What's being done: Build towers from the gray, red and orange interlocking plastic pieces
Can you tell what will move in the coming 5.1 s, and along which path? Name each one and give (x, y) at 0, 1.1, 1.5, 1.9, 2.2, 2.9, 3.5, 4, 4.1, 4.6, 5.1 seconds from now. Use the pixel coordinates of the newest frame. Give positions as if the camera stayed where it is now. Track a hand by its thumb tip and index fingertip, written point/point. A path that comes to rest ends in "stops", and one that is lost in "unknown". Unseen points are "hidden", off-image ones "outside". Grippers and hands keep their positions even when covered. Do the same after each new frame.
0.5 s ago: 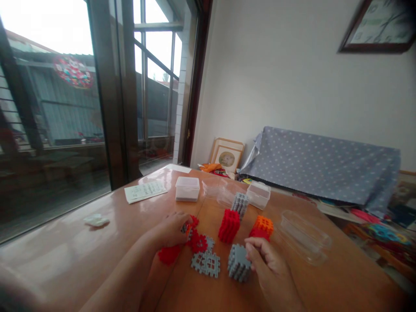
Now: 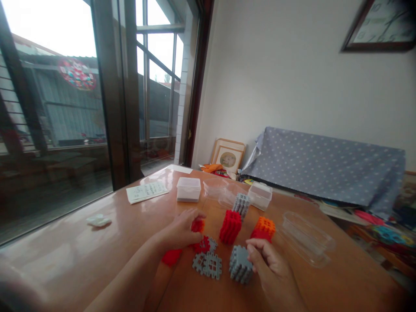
orange window piece: (200, 225) (228, 234) (234, 244) (238, 246) (282, 222) (272, 220) (269, 220) stops
left hand: (198, 237)/(204, 220) (224, 232)/(218, 231) (229, 242)/(224, 239) (230, 243)/(225, 240) (220, 228)/(216, 227) (213, 222)/(207, 223) (212, 223)/(207, 223) (209, 219)/(206, 221) (207, 218)/(204, 220) (195, 222)/(194, 220) (191, 253)/(197, 240)
right hand: (251, 248)/(245, 248) (242, 256)/(241, 238) (239, 260)/(242, 234) (245, 262)/(246, 238) (284, 230)/(289, 223) (274, 225)/(277, 219) (271, 225)/(272, 219) (278, 222)/(278, 217) (283, 222)/(282, 219) (271, 239)/(267, 247) (271, 241)/(267, 249)

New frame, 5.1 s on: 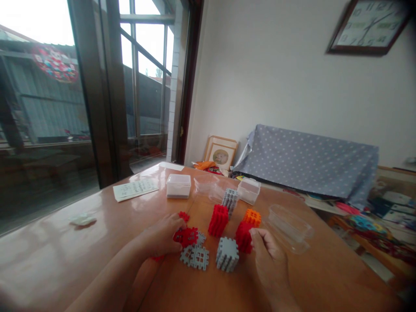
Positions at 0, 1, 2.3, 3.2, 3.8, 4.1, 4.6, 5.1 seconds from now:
red window piece: (185, 235) (193, 220) (211, 239) (226, 246) (228, 240) (218, 206) (224, 206) (223, 207)
left hand: (178, 248)/(185, 234) (191, 215)/(195, 213) (209, 237)/(204, 229) (216, 257)/(220, 228) (215, 252)/(220, 231) (212, 215)/(211, 202) (221, 214)/(219, 207) (220, 215)/(219, 206)
right hand: (254, 231)/(250, 239) (242, 238)/(239, 242) (223, 253)/(223, 237) (236, 240)/(228, 240) (244, 236)/(235, 233) (249, 232)/(240, 233) (249, 233)/(241, 239) (251, 232)/(243, 240)

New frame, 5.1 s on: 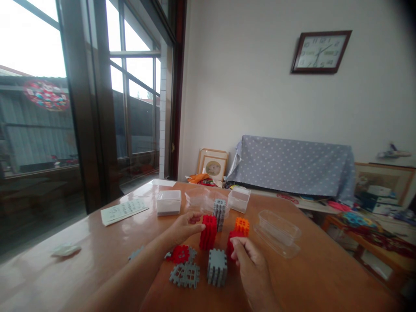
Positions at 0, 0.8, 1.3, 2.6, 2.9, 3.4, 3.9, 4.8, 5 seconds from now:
red window piece: hidden (173, 235) (176, 233) (218, 248) (218, 253) (209, 229) (208, 217) stops
left hand: (207, 227)/(207, 219) (174, 237)/(171, 232) (173, 231)/(178, 222) (210, 259)/(214, 234) (209, 264)/(216, 235) (205, 241)/(206, 222) (204, 225)/(205, 214) (200, 220)/(198, 213) (187, 220)/(187, 218)
right hand: (235, 240)/(230, 250) (228, 247)/(226, 256) (228, 246)/(224, 256) (230, 246)/(226, 260) (229, 246)/(228, 263) (236, 240)/(227, 249) (238, 238)/(235, 252) stops

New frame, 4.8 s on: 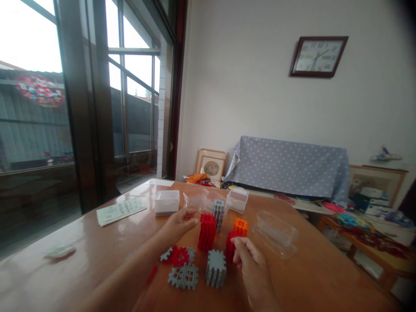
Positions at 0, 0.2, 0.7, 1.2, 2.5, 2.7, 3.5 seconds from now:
red window piece: (180, 256) (180, 256) (180, 257) (179, 247) (206, 265) (205, 265) (207, 238)
left hand: (199, 221)/(197, 213) (186, 221)/(186, 219) (177, 272)/(181, 257) (178, 259)/(184, 248) (202, 259)/(205, 262) (202, 250)/(202, 246) (202, 248)/(205, 233)
right hand: (238, 240)/(234, 255) (236, 242)/(233, 256) (233, 245)/(231, 259) (232, 245)/(230, 260) (215, 263)/(214, 244) (213, 267)/(209, 253) (221, 255)/(224, 238)

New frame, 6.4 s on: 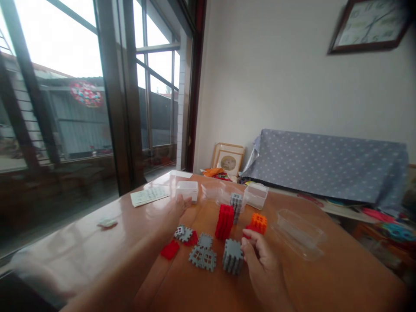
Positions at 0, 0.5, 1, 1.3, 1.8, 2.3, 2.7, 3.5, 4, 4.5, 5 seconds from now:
gray solid piece: (205, 241) (205, 241) (205, 241) (205, 241) (206, 238) (221, 230) (229, 237) (235, 243) stops
left hand: (181, 196)/(194, 198) (190, 243)/(194, 230) (207, 246)/(208, 239) (206, 244)/(207, 234) (198, 237)/(202, 231) (209, 232)/(212, 235) (215, 242)/(220, 244) (210, 238)/(216, 238) (205, 243)/(211, 243) (213, 284)/(218, 259) (205, 271)/(211, 252)
right hand: (245, 241)/(243, 234) (245, 241)/(243, 237) (251, 236)/(247, 234) (248, 237)/(245, 235) (247, 239)/(243, 236) (246, 241)/(243, 236) (229, 254)/(236, 232) (240, 256)/(239, 239) (240, 259)/(239, 238) (243, 246)/(244, 237) (245, 240)/(245, 237)

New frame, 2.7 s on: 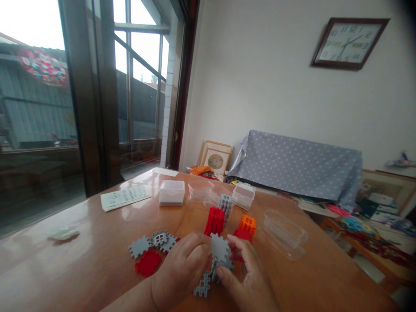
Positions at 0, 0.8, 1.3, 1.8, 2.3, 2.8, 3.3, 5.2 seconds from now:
gray solid piece: (220, 248) (226, 254) stops
gray window piece: (202, 285) (202, 285) (202, 285) (200, 282) (200, 275) (218, 253) (222, 257) hidden
left hand: (205, 255)/(211, 258) (198, 249)/(205, 248) (191, 255)/(199, 254) (200, 305)/(207, 273) (192, 291)/(199, 266) (217, 268)/(217, 227) (210, 264)/(215, 243) unknown
right hand: (220, 268)/(228, 240) (232, 269)/(231, 248) (231, 271)/(230, 247) (235, 257)/(235, 245) (238, 250)/(236, 245) (236, 258)/(228, 275) (221, 269)/(220, 254) (233, 252)/(234, 233)

